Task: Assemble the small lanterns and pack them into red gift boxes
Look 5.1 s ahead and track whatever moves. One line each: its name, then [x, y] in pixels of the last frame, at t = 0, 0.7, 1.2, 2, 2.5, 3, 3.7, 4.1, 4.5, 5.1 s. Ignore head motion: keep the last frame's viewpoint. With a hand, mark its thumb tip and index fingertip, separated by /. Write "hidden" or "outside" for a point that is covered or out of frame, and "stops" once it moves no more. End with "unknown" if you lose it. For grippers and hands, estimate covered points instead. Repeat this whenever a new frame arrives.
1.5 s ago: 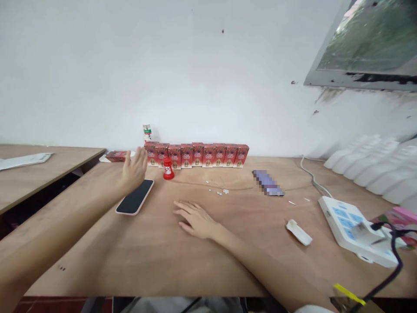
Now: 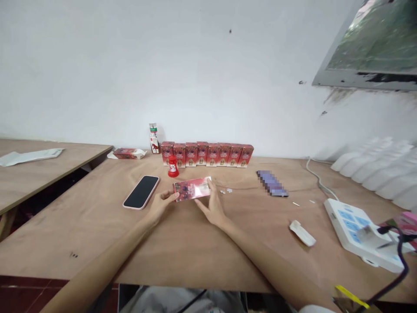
red gift box: [192, 189] [173, 185] [180, 189] [189, 191] [190, 191] [190, 191] [188, 193] stops
left hand: [181, 193]/[181, 193] [175, 192]/[172, 198] [163, 183]/[163, 178] [178, 206]/[181, 197] [175, 200]/[177, 198] [175, 198]/[177, 197] [179, 198]/[177, 202] [179, 199]/[177, 203] [179, 199]/[176, 205] [179, 201]/[175, 207]
right hand: [195, 200]/[208, 179] [195, 203]/[196, 193] [193, 203]/[195, 188] [200, 195]/[205, 182] [199, 194]/[199, 183] [200, 193]/[200, 183] [198, 193]/[197, 186] [198, 192]/[197, 187] [196, 192]/[197, 188] [191, 193]/[196, 185]

